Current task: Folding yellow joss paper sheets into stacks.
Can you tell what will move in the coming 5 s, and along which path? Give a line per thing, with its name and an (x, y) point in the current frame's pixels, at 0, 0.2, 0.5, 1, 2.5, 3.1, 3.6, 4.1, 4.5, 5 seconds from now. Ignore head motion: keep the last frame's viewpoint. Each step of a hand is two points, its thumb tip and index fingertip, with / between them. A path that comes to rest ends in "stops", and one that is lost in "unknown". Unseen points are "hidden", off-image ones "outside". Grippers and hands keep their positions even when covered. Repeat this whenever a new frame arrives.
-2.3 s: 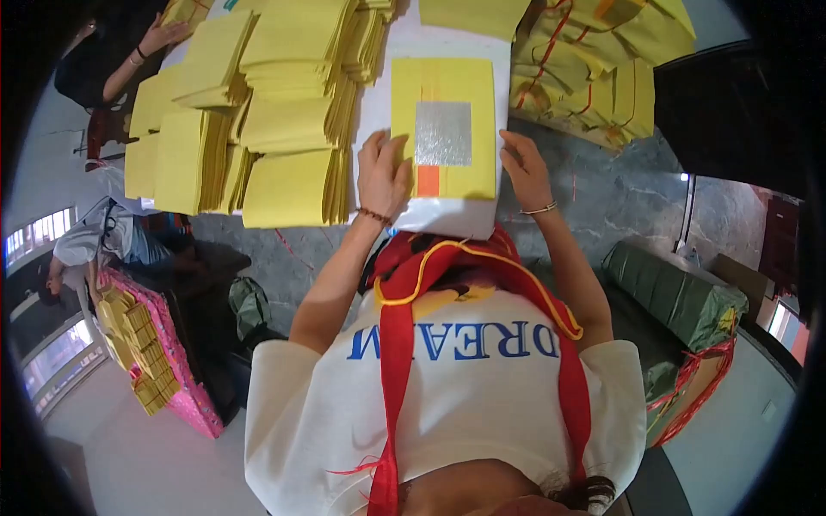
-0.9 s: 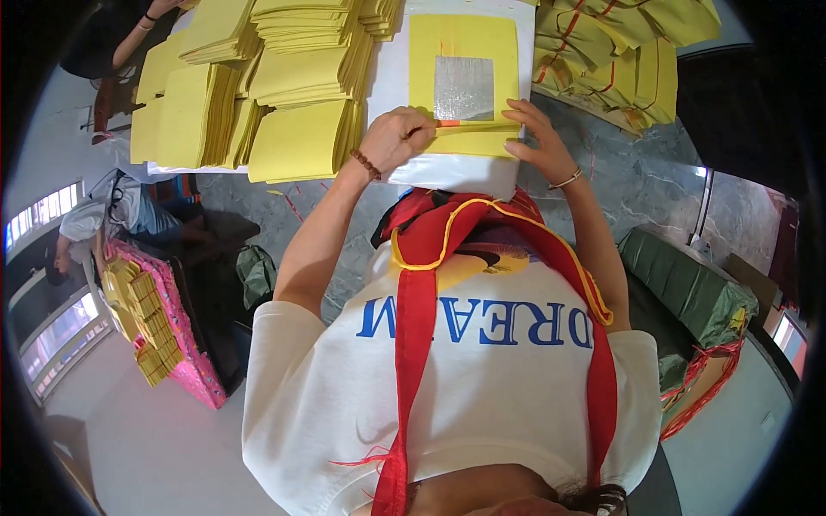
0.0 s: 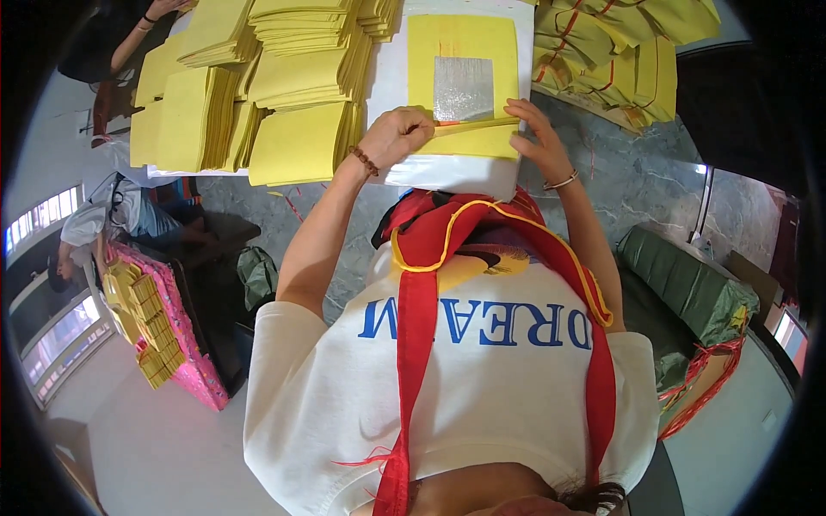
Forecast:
sheaf of yellow joss paper with silver foil square: (462, 90) (463, 90) (463, 89) (462, 88) (451, 82) (459, 74) (459, 71) (465, 72) (464, 70) (454, 75)
left hand: (429, 131)/(427, 133) (428, 128)/(427, 130) (425, 124)/(426, 126) (426, 129)/(427, 129) (439, 92)/(435, 96) (470, 77)/(464, 67) (462, 69)/(459, 61) (477, 76)/(470, 62) (465, 74)/(464, 66) (442, 73)/(443, 63)
right hand: (508, 143)/(508, 113) (506, 128)/(509, 115) (507, 117)/(509, 106) (506, 124)/(508, 110) (462, 103)/(466, 78) (475, 98)/(473, 76) (488, 93)/(472, 79) (480, 98)/(476, 80) (491, 94)/(476, 81) (490, 100)/(485, 105)

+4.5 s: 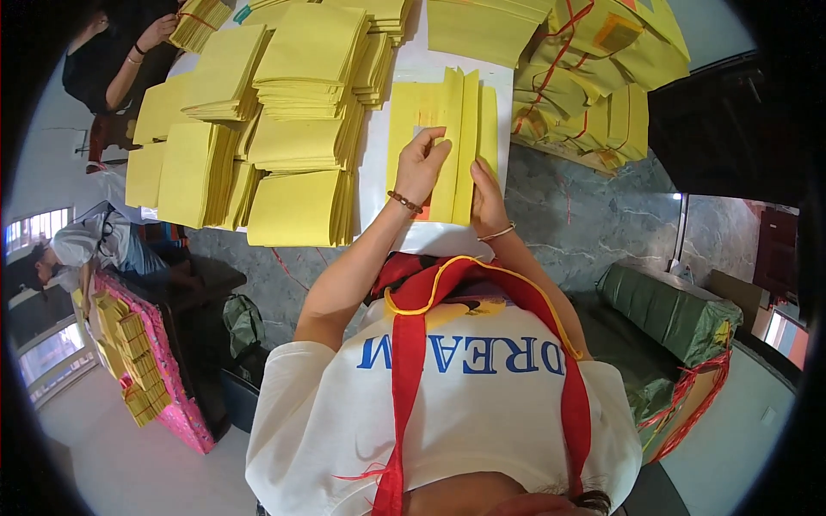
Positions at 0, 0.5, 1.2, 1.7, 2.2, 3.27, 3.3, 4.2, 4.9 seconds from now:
left hand: (449, 143)/(448, 134) (429, 142)/(430, 132) (448, 143)/(446, 138) (443, 143)/(443, 148) (449, 146)/(453, 152) (435, 144)/(429, 127) (434, 144)/(428, 128) (464, 159)/(454, 139) (459, 156)/(454, 141)
right hand: (472, 163)/(459, 149) (472, 167)/(467, 172) (451, 169)/(459, 182) (475, 166)/(485, 144) (480, 159)/(478, 151) (470, 162)/(474, 165) (470, 162)/(474, 165) (469, 162)/(477, 147) (468, 163)/(464, 159)

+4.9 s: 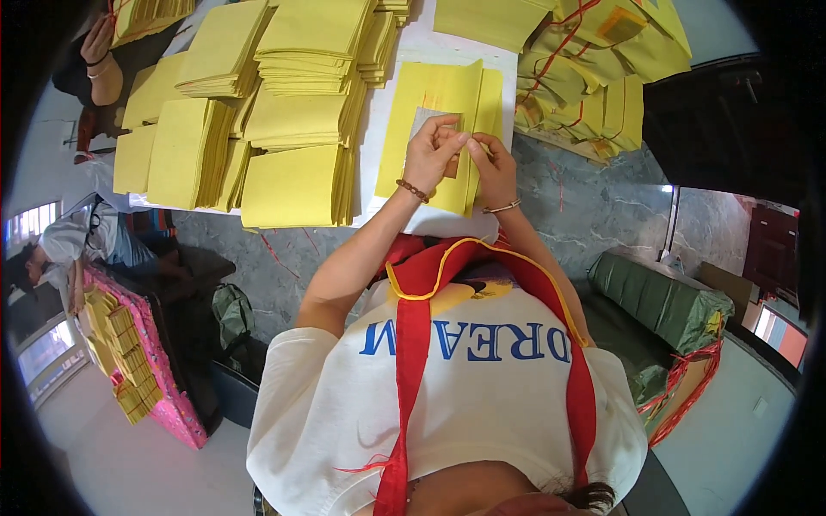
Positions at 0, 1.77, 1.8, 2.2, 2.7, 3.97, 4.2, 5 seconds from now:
sheaf of yellow joss paper with silver foil square: (439, 129) (441, 131) (442, 130) (441, 131) (416, 123) (410, 134) (412, 139) (426, 130)
single yellow joss paper sheet with silver foil: hidden hidden hidden hidden (506, 126) outside outside (663, 25)
left hand: (464, 136)/(458, 122) (466, 133)/(455, 118) (466, 133)/(455, 118) (455, 129)/(454, 120) (414, 116)/(415, 103) (424, 144)/(423, 134) (424, 147)/(423, 135) (424, 125)/(418, 108)
right hand: (472, 143)/(468, 140) (461, 152)/(466, 157) (461, 152)/(466, 157) (464, 147)/(466, 152) (505, 138)/(527, 98) outside outside (492, 151)/(482, 140)

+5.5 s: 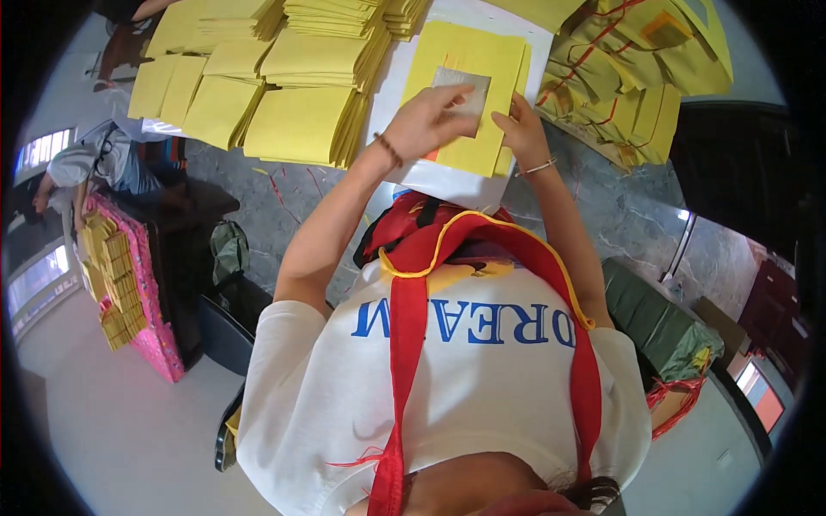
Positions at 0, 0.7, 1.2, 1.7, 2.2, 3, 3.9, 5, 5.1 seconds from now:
sheaf of yellow joss paper with silver foil square: (461, 101) (465, 89) (459, 82) (461, 88) (459, 85) (459, 86) (462, 93) stops
left hand: (468, 121)/(468, 87) (436, 114)/(437, 108) (427, 109)/(415, 79) (422, 117)/(425, 91) (419, 111)/(419, 78) (422, 117)/(419, 110) (432, 129)/(432, 113) (436, 143)/(437, 130) (435, 141)/(437, 130)
right hand: (495, 112)/(493, 93) (512, 155)/(508, 145) (502, 165)/(501, 150) (476, 143)/(481, 128) (494, 127)/(514, 106) (522, 136)/(534, 116) (499, 126)/(498, 123) (508, 111)/(500, 118) (508, 111)/(500, 117)

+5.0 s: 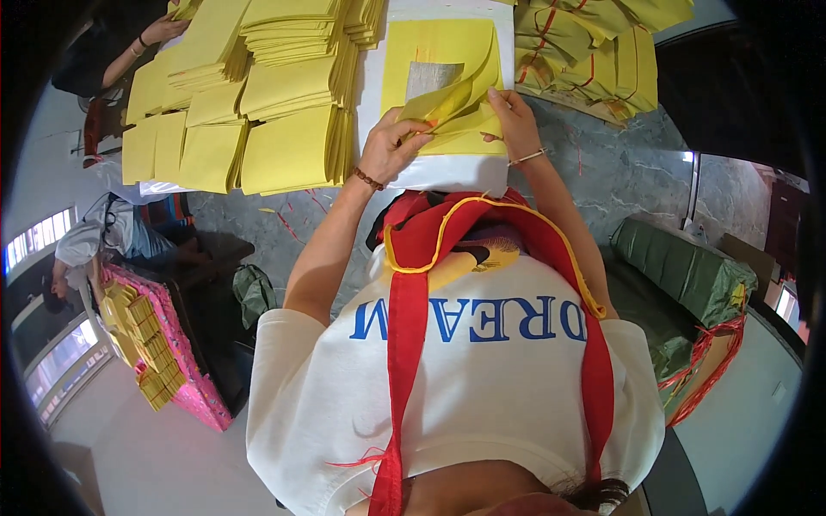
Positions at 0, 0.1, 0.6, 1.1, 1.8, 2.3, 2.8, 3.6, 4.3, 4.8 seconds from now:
sheaf of yellow joss paper with silver foil square: (440, 85) (440, 85) (444, 85) (444, 86) (445, 86) (444, 85) (445, 84) (455, 81) (474, 81) (482, 98)
left hand: (429, 139)/(426, 126) (428, 138)/(426, 127) (424, 137)/(421, 131) (421, 131)/(417, 127) (420, 124)/(417, 121) (436, 141)/(435, 124) (446, 145)/(447, 117) (458, 158)/(463, 123) (407, 49)/(399, 39) (419, 79)/(395, 46)
right hand: (490, 91)/(485, 100) (491, 91)/(484, 100) (502, 91)/(499, 94) (492, 111)/(487, 112) (484, 118)/(482, 104) (486, 119)/(480, 109) (480, 115)/(477, 112) (495, 87)/(497, 73) (545, 113)/(548, 89) (537, 124)/(544, 101)

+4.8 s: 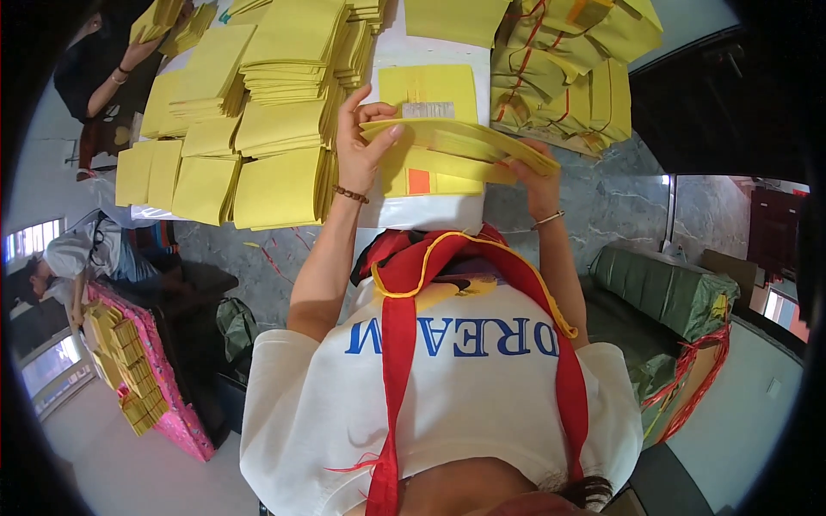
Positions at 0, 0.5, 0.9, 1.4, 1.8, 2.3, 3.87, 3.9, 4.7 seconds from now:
sheaf of yellow joss paper with silver foil square: (458, 142) (457, 146) (477, 110) (448, 134) (444, 141) (449, 143) (439, 150) stops
left hand: (401, 126)/(381, 93) (367, 115)/(379, 118) (380, 120)/(359, 90) (417, 161)/(431, 150) (421, 170)/(429, 144) (421, 188)/(437, 166) (422, 154)/(411, 126) (429, 155)/(421, 125) (450, 194)/(448, 157)
right hand: (510, 164)/(516, 141) (512, 168)/(516, 136) (529, 129)/(525, 117) (509, 158)/(484, 151) (504, 155)/(495, 146) (505, 169)/(503, 150) (470, 168)/(469, 152) (469, 168)/(469, 152) (447, 214)/(450, 181)

